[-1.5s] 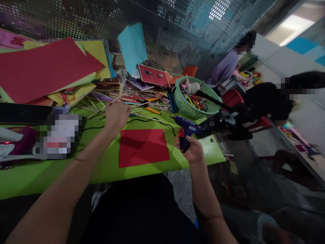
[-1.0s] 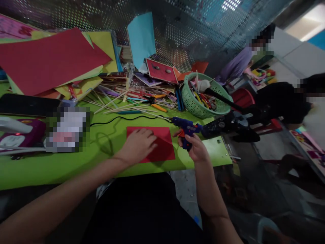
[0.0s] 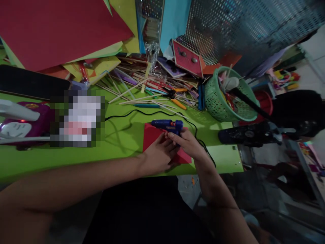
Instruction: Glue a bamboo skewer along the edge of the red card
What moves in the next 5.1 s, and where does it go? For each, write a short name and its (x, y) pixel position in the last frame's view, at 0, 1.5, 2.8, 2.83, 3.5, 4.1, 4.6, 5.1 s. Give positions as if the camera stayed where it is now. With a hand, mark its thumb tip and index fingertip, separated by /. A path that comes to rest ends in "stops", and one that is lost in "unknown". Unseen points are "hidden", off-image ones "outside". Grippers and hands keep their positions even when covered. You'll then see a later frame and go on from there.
left hand: (178, 163)/(179, 146) (172, 159)/(179, 149) (171, 164)/(175, 152) (171, 164)/(175, 152) stops

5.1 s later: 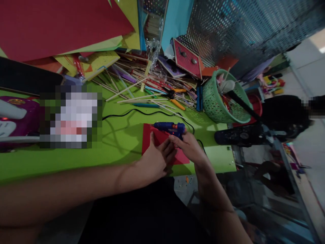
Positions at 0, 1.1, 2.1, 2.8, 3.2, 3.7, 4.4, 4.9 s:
right hand: (169, 135)/(166, 138) (169, 136)/(165, 136) (170, 137)/(171, 143) (173, 135)/(173, 142) (170, 135)/(167, 137) (171, 135)/(168, 138) (172, 136)/(173, 143) (172, 135)/(172, 142)

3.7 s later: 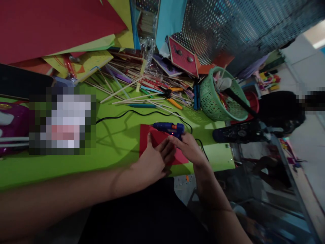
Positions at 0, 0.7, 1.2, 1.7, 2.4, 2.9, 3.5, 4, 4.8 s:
blue hot glue gun: (171, 128) (173, 128) (172, 128) (173, 128) (174, 128) (176, 129) (174, 129) (181, 130) (178, 130)
right hand: (168, 135)/(166, 138) (170, 136)/(171, 143) (169, 136)/(170, 143) (169, 136)/(170, 142) (171, 136)/(173, 143) (174, 137)/(174, 144) (171, 137)/(169, 138) (177, 137)/(180, 146) (174, 138)/(175, 143)

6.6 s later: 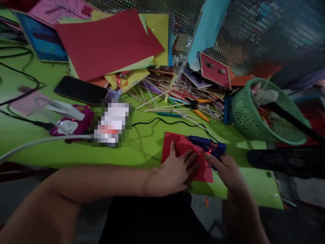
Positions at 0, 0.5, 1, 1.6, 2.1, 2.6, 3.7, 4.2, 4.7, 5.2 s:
blue hot glue gun: (210, 146) (211, 144) (208, 143) (209, 143) (211, 144) (209, 143) (211, 143) (216, 144) (213, 144) (217, 146)
right hand: (204, 154)/(204, 160) (205, 150)/(202, 155) (204, 150)/(203, 157) (204, 149)/(202, 153) (207, 149)/(203, 154) (205, 149)/(202, 154) (206, 150)/(203, 153) (211, 150)/(208, 155) (208, 149)/(204, 152) (212, 151)/(207, 152)

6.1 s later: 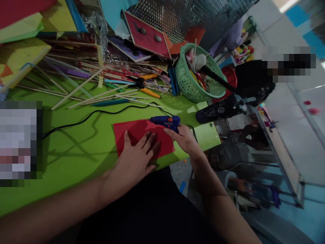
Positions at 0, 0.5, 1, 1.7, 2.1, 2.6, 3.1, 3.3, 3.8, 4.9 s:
blue hot glue gun: (167, 121) (167, 121) (167, 121) (168, 122) (170, 122) stops
left hand: (155, 163)/(160, 143) (156, 163)/(160, 143) (156, 163)/(160, 142) (155, 163)/(160, 142) (155, 163)/(160, 143) (154, 162)/(160, 144) (154, 162)/(159, 144) (153, 162)/(156, 147) stops
right hand: (164, 129)/(165, 134) (164, 129)/(164, 130) (164, 129)/(164, 133) (166, 129)/(167, 134) (168, 129)/(170, 134) (171, 128)/(172, 132) (169, 128)/(171, 134) stops

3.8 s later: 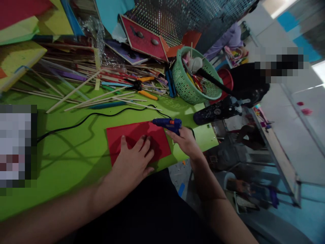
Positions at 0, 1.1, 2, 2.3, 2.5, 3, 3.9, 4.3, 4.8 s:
blue hot glue gun: (169, 123) (169, 124) (171, 124) (169, 124) (171, 123) (172, 124) (177, 124) (174, 124) (173, 125)
left hand: (151, 164)/(153, 151) (152, 162)/(153, 150) (152, 161)/(153, 144) stops
right hand: (166, 131)/(168, 136) (167, 131)/(170, 137) (168, 131)/(168, 135) (166, 131)/(166, 133) (169, 130)/(169, 135) (169, 130)/(169, 133) (174, 129)/(176, 134) (171, 130)/(171, 133) (170, 131)/(170, 132)

